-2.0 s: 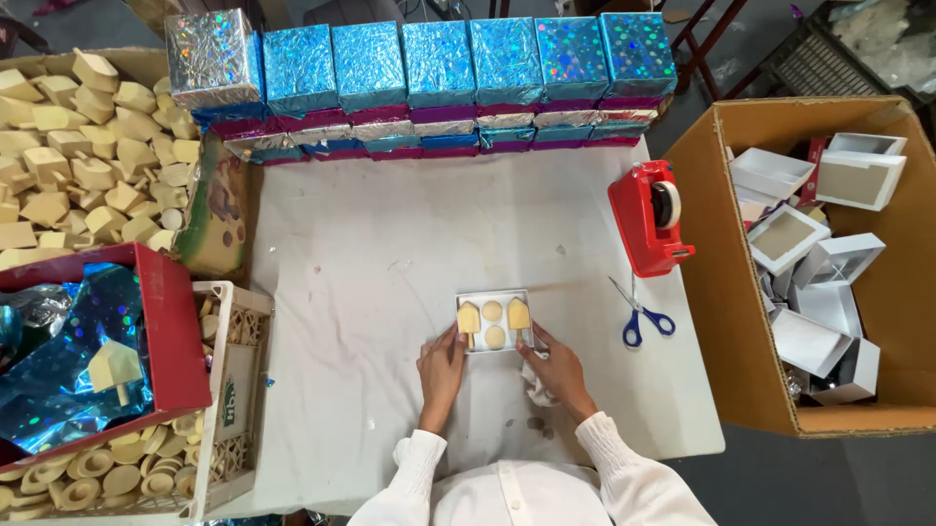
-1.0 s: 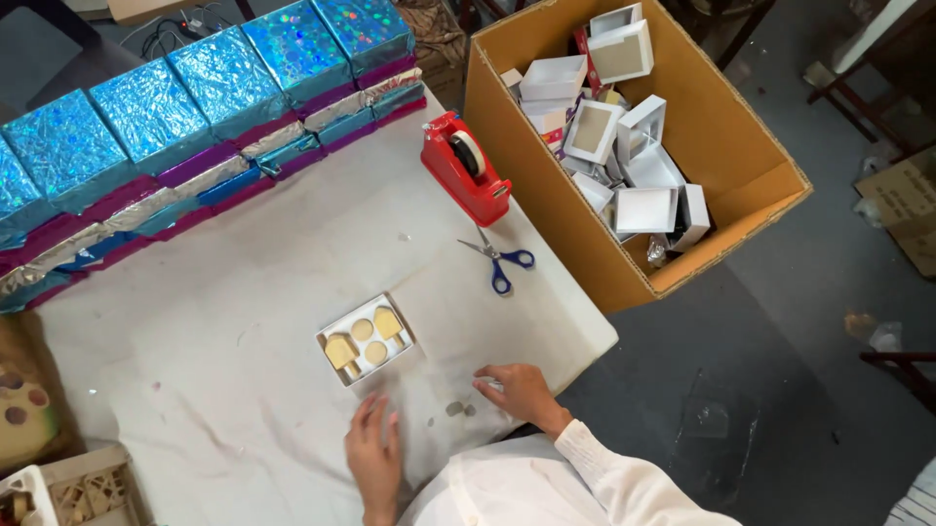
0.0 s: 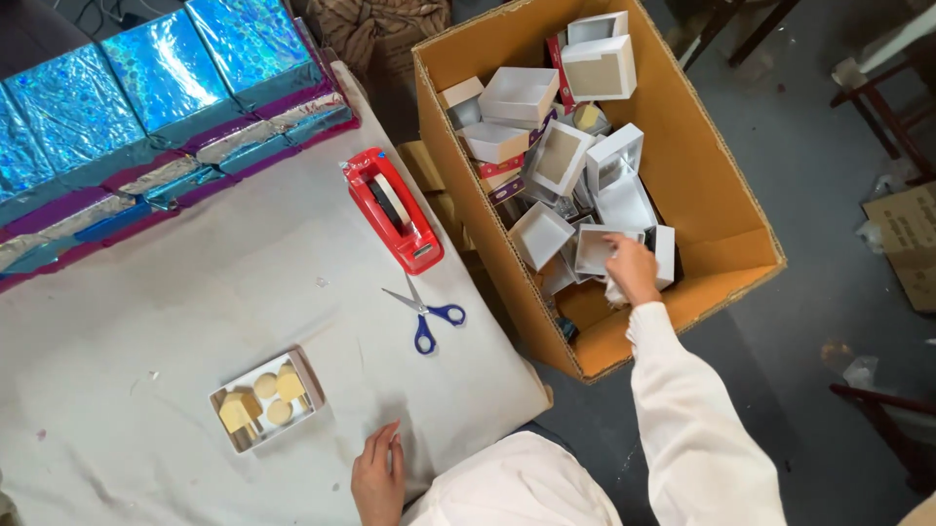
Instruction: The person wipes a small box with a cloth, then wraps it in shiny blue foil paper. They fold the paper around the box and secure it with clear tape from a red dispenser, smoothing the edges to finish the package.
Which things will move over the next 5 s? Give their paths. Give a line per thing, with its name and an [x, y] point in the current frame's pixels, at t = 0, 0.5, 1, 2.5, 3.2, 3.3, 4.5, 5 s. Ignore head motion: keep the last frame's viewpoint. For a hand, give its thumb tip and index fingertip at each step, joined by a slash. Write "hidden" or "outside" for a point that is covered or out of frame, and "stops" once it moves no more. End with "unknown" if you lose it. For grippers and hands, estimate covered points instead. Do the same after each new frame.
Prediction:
cream floral box lid: hidden hidden hidden [412, 322] [306, 470] [316, 474] [297, 401] [295, 389]
white cloth: [616, 289] [584, 312] hidden [460, 397] [379, 493] [386, 497] [363, 410] [358, 395]
small white cardboard tray: [603, 250] [627, 270] stops
small white cardboard tray: [540, 235] [559, 302] hidden [561, 338] hidden hidden hidden hidden
left hand: [397, 439]/[396, 422] [405, 441]/[402, 426] [410, 444]/[406, 428] [360, 477]/[361, 465] [301, 495]/[290, 476] [301, 495]/[288, 475] [258, 440]/[258, 428] [257, 425]/[259, 418]
right hand: [615, 255]/[607, 231] [556, 270]/[548, 253] [518, 264]/[522, 263] [448, 367]/[447, 356] [358, 468]/[358, 454] [360, 477]/[359, 457] [340, 389]/[348, 370] [332, 374]/[341, 360]

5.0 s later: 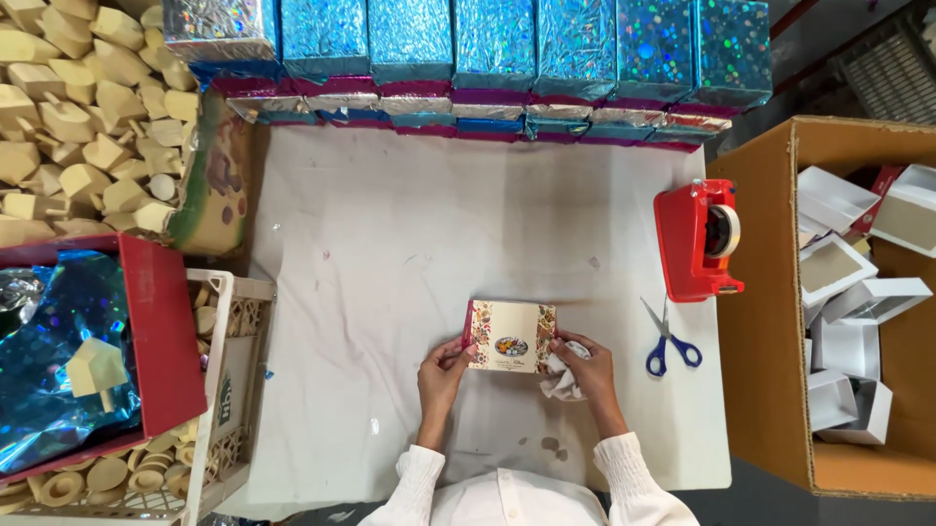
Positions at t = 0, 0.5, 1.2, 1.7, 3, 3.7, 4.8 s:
cream floral box lid: [510, 336] [510, 338] [512, 337] [514, 330] [518, 328] [524, 320] [519, 328]
white cloth: [565, 374] [562, 375] [561, 375] [563, 398] [541, 311] [503, 303] [540, 304]
left hand: [472, 348]/[462, 341] [472, 348]/[464, 340] [479, 350]/[461, 334] [474, 353]/[467, 340] [510, 363]/[477, 321] [488, 359]/[477, 321] [510, 361]/[476, 318]
right hand: [554, 343]/[557, 334] [553, 342]/[555, 333] [553, 342]/[555, 333] [555, 360]/[556, 346] [510, 335]/[523, 302] [476, 334]/[492, 297] [530, 333]/[523, 303]

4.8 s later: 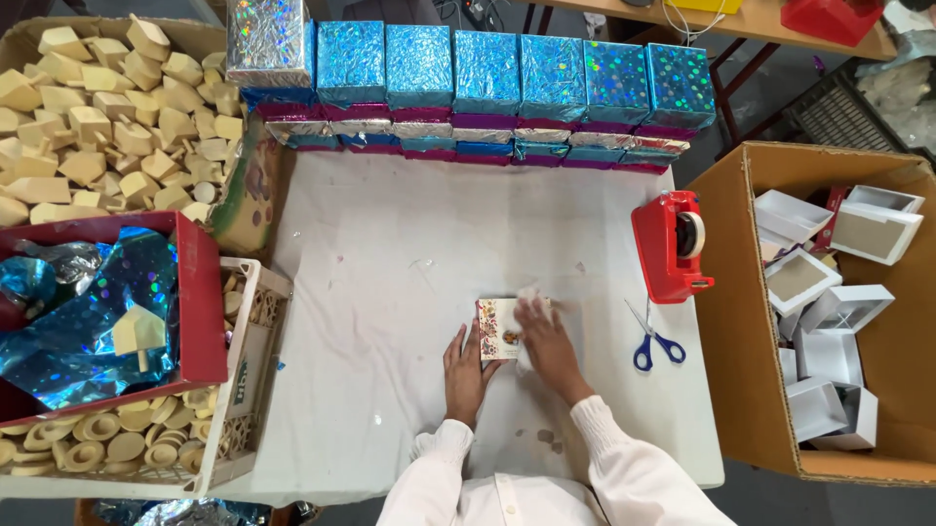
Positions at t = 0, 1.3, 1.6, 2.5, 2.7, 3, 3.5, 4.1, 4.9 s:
white cloth: [532, 307] [531, 296] [536, 318] [519, 321] [527, 297] [483, 315] [487, 303] [530, 307] [522, 303]
left hand: [505, 360]/[474, 319] [503, 360]/[473, 321] [497, 364]/[476, 320] [503, 361]/[473, 321] [504, 360]/[475, 321] [481, 359]/[474, 342] [492, 359]/[475, 323] stops
right hand: [523, 334]/[517, 307] [514, 303]/[517, 275] [503, 344]/[516, 309] [518, 355]/[506, 324] [508, 320]/[511, 290] [475, 348]/[473, 317] [479, 333]/[480, 300] [505, 332]/[509, 301] [509, 333]/[505, 303]

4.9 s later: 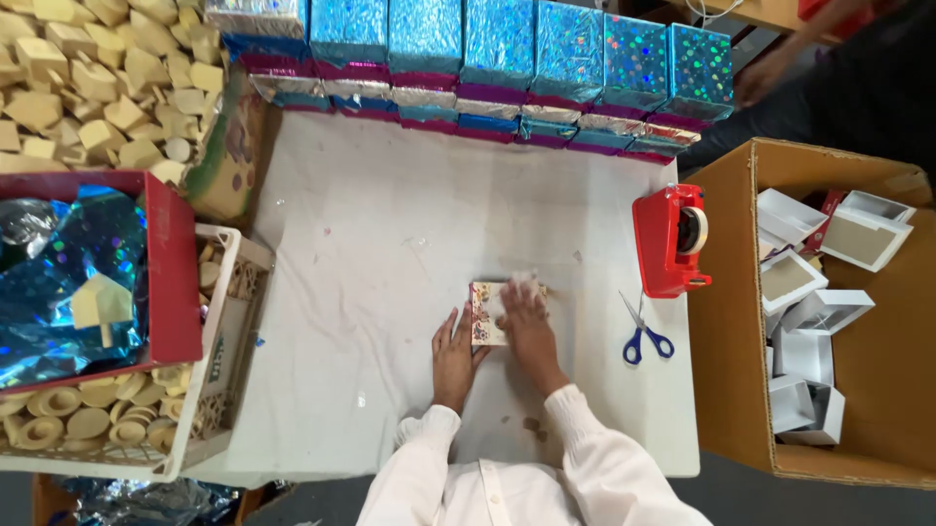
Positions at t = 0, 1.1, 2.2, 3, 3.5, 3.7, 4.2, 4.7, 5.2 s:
cream floral box lid: [507, 314] [511, 312] [507, 313] [513, 313] [522, 301] stops
white cloth: [522, 289] [484, 286] [526, 282] [546, 308] [653, 340] [630, 347] [620, 341] [620, 341] hidden
left hand: [491, 346]/[468, 306] [481, 346]/[470, 313] [496, 347]/[469, 306] [499, 348]/[472, 309] [439, 416]/[407, 396] [408, 458]/[386, 440] [417, 502]/[403, 489] outside/[114, 517] outside/[6, 328]
right hand: [507, 319]/[504, 288] [469, 316]/[472, 283] [505, 302]/[517, 275] [538, 342]/[542, 314] [668, 357]/[681, 345] [614, 364]/[634, 339] [585, 363]/[611, 332] [489, 339]/[501, 306] [454, 311]/[451, 286]

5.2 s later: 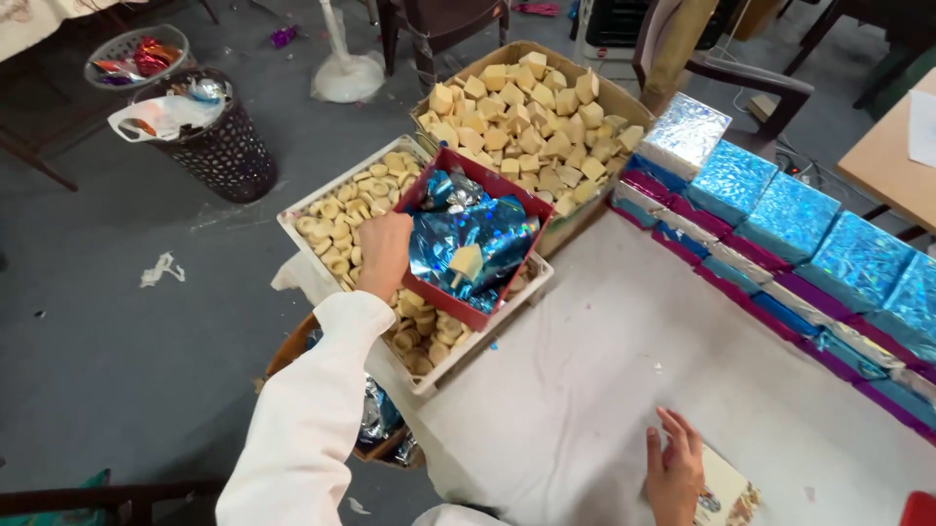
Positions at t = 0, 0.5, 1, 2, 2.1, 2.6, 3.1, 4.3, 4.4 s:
blue and silver foil sheet: [468, 245] [468, 245] [458, 236] [471, 231] [472, 228] [472, 227] [468, 227] [445, 204] [444, 206]
left hand: [394, 237]/[400, 237] [433, 231]/[423, 203] [430, 232]/[428, 231] [422, 222]/[406, 175] [421, 222]/[403, 175] [420, 222]/[404, 177] [427, 222]/[404, 173] [477, 265]/[481, 241] [474, 261]/[479, 239]
right hand: [653, 430]/[663, 409] [597, 343]/[598, 324] [470, 216]/[463, 202] [446, 217]/[447, 205] [447, 225]/[443, 204] [443, 218]/[443, 211] [456, 223]/[448, 212] [493, 178]/[482, 161] [493, 185]/[485, 169]

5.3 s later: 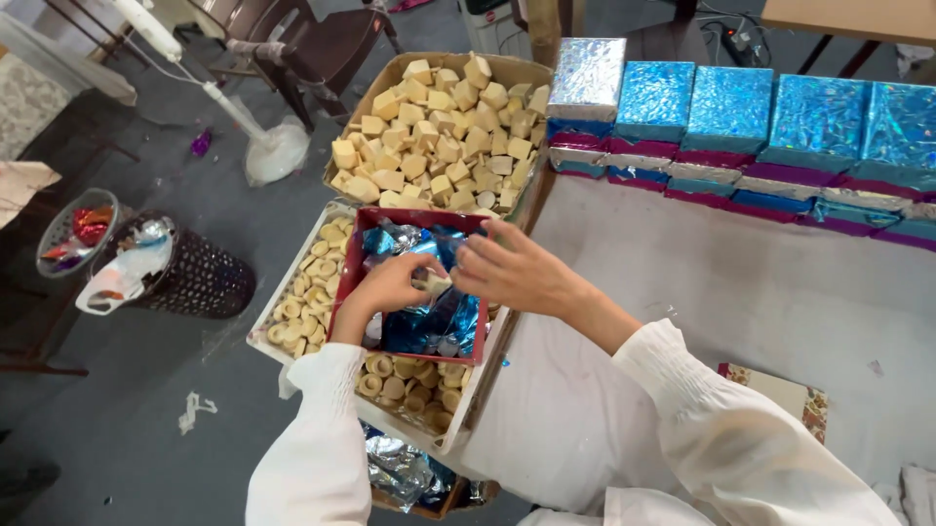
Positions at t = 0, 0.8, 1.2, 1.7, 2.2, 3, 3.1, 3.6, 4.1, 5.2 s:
blue and silver foil sheet: [439, 292] [446, 278] [447, 286] [472, 254] [577, 289] [713, 343] [731, 345] [701, 369] [717, 365] [709, 352]
wooden spinning top: [434, 283] [437, 294] [424, 280] [404, 259] [429, 296] [450, 327] stops
left hand: [429, 297]/[436, 268] [433, 294]/[444, 272] [435, 306]/[436, 288] [413, 279]/[401, 222] [424, 321]/[423, 283] [761, 477]/[779, 428] [759, 468]/[789, 432] [782, 492]/[749, 437] [782, 504]/[772, 448] [728, 440]/[738, 375]
right hand: [478, 270]/[461, 268] [488, 290]/[477, 292] [494, 299]/[481, 301] [570, 293]/[553, 297] [799, 368]/[783, 348] [819, 483]/[829, 478] [823, 494]/[830, 488] [830, 506]/[839, 488] [733, 435]/[731, 407] [812, 472]/[822, 463]

